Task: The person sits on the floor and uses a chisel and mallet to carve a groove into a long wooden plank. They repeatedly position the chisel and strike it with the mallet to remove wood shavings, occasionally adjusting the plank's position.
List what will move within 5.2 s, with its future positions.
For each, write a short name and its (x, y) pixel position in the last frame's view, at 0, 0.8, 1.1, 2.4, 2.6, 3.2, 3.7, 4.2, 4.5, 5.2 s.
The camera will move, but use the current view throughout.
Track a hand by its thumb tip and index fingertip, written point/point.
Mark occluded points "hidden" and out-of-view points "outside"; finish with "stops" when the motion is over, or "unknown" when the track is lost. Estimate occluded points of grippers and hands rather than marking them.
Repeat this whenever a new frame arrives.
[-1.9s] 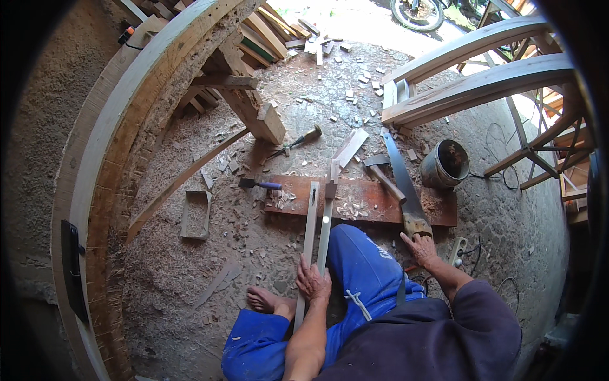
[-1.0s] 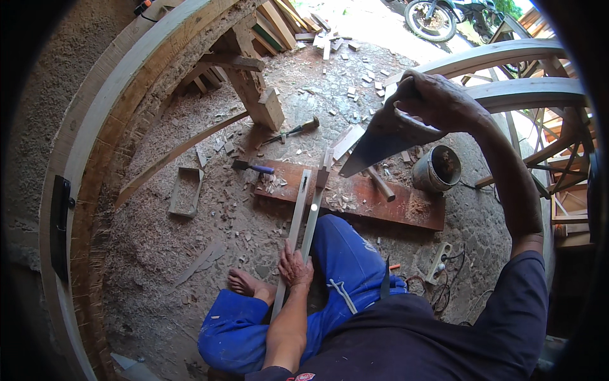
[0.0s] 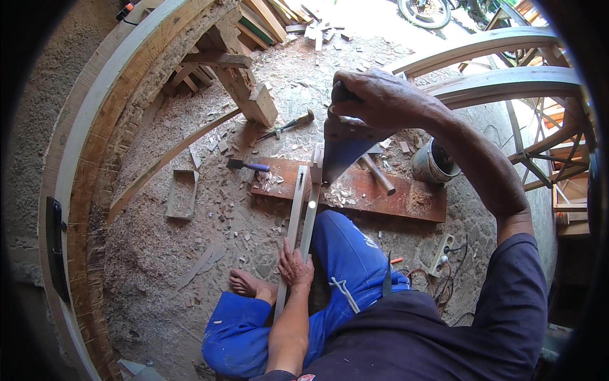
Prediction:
hand saw with wooden handle: (348, 141) (354, 140) (407, 109) (395, 162) stops
hatchet used as a mallet: (374, 169) (374, 169) (374, 169) (374, 169) (374, 169) (374, 169) (374, 169) (363, 166) (362, 159) (348, 210)
short wooden block with tenon: (317, 165) (317, 165) (317, 165) (317, 165) (317, 165) (314, 191) (315, 178) (319, 167) (319, 167) (323, 163)
long mortised wooden plank: (308, 227) (308, 227) (308, 227) (308, 227) (308, 227) (305, 233) (315, 203) (313, 210) stops
long mortised wooden plank: (293, 225) (293, 225) (293, 225) (293, 225) (293, 225) (293, 225) (295, 207) (297, 207) (297, 213) (297, 213)
left hand: (309, 257)/(297, 252) (312, 258)/(301, 254) (312, 258)/(300, 250) (316, 233)/(305, 213) (314, 234)/(303, 215) (310, 247)/(296, 229) (313, 237)/(301, 215) (316, 230)/(304, 209) (316, 226)/(302, 208) (321, 127)/(331, 158)
right hand: (335, 106)/(343, 98) (346, 109)/(351, 96) (436, 101)/(429, 87) (373, 210)/(369, 203) (376, 217)/(374, 208) (369, 209)/(369, 193) (369, 204)/(368, 188) (359, 170)/(360, 171) (359, 179)/(359, 172) (348, 214)/(349, 206)

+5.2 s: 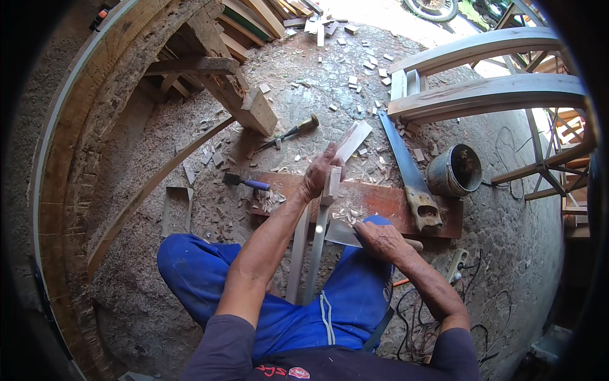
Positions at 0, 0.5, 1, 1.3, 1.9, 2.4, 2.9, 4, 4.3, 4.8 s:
hatchet used as a mallet: (360, 238) (340, 230) (337, 237) (341, 216) (342, 235) (347, 224) (345, 223) (390, 216) stops
short wooden block with tenon: (331, 185) (321, 187) (324, 184) (330, 184) (330, 182) (337, 185) (338, 170) (267, 219) (279, 245) (279, 245)
long mortised wooden plank: (316, 252) (316, 252) (316, 252) (316, 252) (316, 252) (316, 252) (316, 252) (316, 252) (316, 252) (329, 237)
long mortised wooden plank: (298, 250) (298, 250) (298, 250) (298, 250) (298, 250) (298, 250) (298, 250) (298, 250) (309, 212) (314, 214)
left hand: (328, 141)/(341, 176) (319, 144)/(327, 180) (323, 141)/(329, 178) (331, 140)/(336, 176) (331, 144)/(328, 181) (302, 153)/(320, 179) (332, 133)/(338, 131) (236, 196)/(229, 201) (333, 236)/(301, 204) (315, 238)/(293, 212)
right hand: (359, 239)/(360, 230) (341, 235)/(340, 226) (342, 241)/(343, 233) (348, 223)/(352, 219) (347, 237)/(350, 231) (353, 226)/(355, 222) (353, 225)/(354, 220) (376, 226)/(385, 232) (380, 222)/(385, 234) (381, 220)/(381, 231)

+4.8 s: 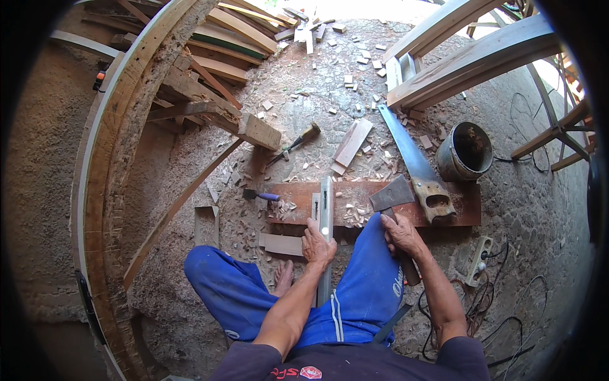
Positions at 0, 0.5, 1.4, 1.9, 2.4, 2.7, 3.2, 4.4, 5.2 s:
hatchet used as a mallet: (392, 210) (394, 206) (388, 202) (386, 199) (393, 199) (389, 201) (385, 202) (384, 206) (385, 208)
purple-handled wide chisel: (262, 195) (262, 195) (253, 174) (247, 159) (279, 178) (270, 175) (247, 180) (276, 179) (284, 181)
long mortised wooden plank: (325, 238) (317, 234) (308, 238) stops
long mortised wooden plank: (315, 217) (309, 222) (292, 245) stops
left hand: (330, 238)/(305, 216) (337, 235)/(315, 216) (281, 182)/(279, 174) (259, 149)/(255, 146) (300, 165)/(301, 168) (293, 161)/(295, 166) (264, 157)/(273, 174) (308, 163)/(303, 167) (307, 161)/(311, 179)
right hand: (382, 215)/(387, 227) (382, 211)/(389, 223) (371, 207)/(379, 215) (370, 206)/(380, 212) (375, 212)/(385, 214) (371, 215)/(383, 217) (369, 213)/(378, 216) (371, 215)/(379, 218) (374, 220)/(381, 218)

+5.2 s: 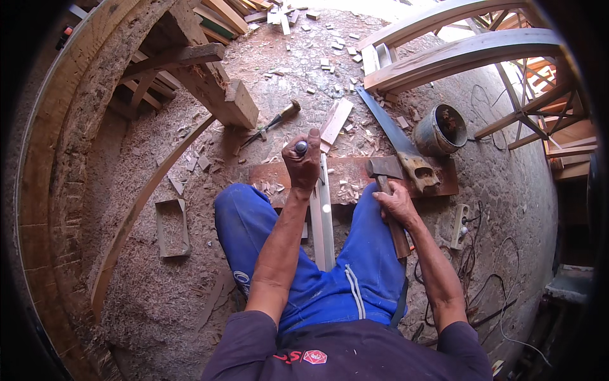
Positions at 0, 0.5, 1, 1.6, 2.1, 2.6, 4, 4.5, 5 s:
hatchet used as a mallet: (383, 181) (374, 171) (325, 144) (377, 146) (368, 168) (348, 154) (339, 128) (376, 163) (371, 174)
purple-handled wide chisel: (302, 149) (307, 145) (307, 138) (308, 131) (302, 145) (306, 146) hidden (315, 156) (312, 151)
left hand: (313, 131)/(315, 152) (317, 130)/(314, 148) (334, 148)/(318, 131) (321, 125)/(319, 141) (315, 131)/(314, 147) (336, 148)/(322, 144) (339, 150)/(338, 145) (329, 143)/(326, 159) (327, 136)/(323, 153)
right hand: (375, 194)/(379, 192) (370, 189)/(372, 163) (351, 162)/(346, 149) (378, 177)/(376, 139) (368, 193)/(369, 159) (367, 183)/(359, 141) (358, 163)/(358, 148) (369, 182)/(373, 161) (366, 191)/(368, 168)

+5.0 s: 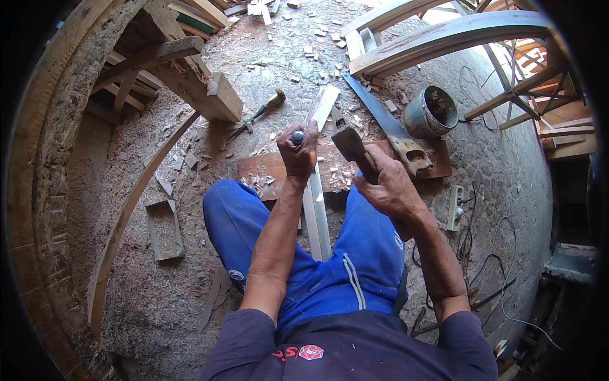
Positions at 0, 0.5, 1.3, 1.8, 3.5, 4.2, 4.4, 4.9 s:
hatchet used as a mallet: (362, 158) (310, 133) (335, 147) (370, 167) stops
purple-handled wide chisel: (298, 138) (296, 141) (293, 146) (231, 173) (240, 153) stops
narrow chisel with worn wooden handle: (260, 113) (260, 113) (260, 113) (260, 113) (297, 110) (289, 119) (283, 126) (291, 123)
left hand: (313, 122)/(310, 140) (321, 132)/(304, 117) (319, 141)/(316, 146) (270, 150)/(258, 143) (316, 121)/(304, 107) (315, 116)/(308, 117) (309, 119)/(305, 125) (316, 124)/(311, 131)
right hand: (357, 176)/(357, 152) (339, 153)/(336, 138) (351, 168)/(349, 150) (366, 182)/(382, 174) (368, 181)/(383, 174) (369, 178)/(384, 173) (370, 178)/(384, 173) (368, 175)/(375, 165)

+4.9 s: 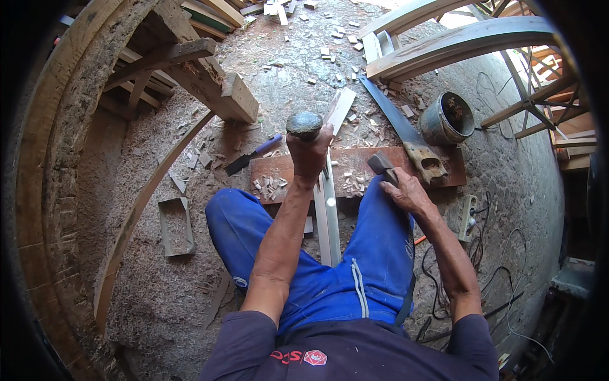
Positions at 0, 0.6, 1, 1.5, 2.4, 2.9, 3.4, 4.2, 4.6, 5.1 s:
hatchet used as a mallet: (388, 173) (320, 137) (335, 133) (354, 155) (392, 208) (367, 211) (340, 108) (325, 76) (325, 80) (367, 130)
narrow chisel with worn wooden handle: (305, 129) (309, 131) (312, 133) (315, 135) (301, 129) (329, 178) (323, 142) (315, 96) (308, 95) (306, 95)
left hand: (331, 130)/(326, 136) (340, 145)/(328, 127) (340, 143)/(337, 134) (335, 135)/(332, 129) (323, 125)/(322, 122) (347, 175)/(342, 169) (332, 111)/(329, 103) (319, 105)/(317, 102) (321, 97)/(318, 98) (316, 98)/(311, 98)
right hand: (381, 183)/(389, 172) (358, 158)/(345, 135) (367, 157)/(357, 121) (372, 184)/(372, 164) (375, 234)/(383, 212) (378, 221)/(383, 204) (367, 141)/(367, 127) (346, 99)/(337, 86) (353, 98)/(347, 85) (373, 151)/(378, 136)

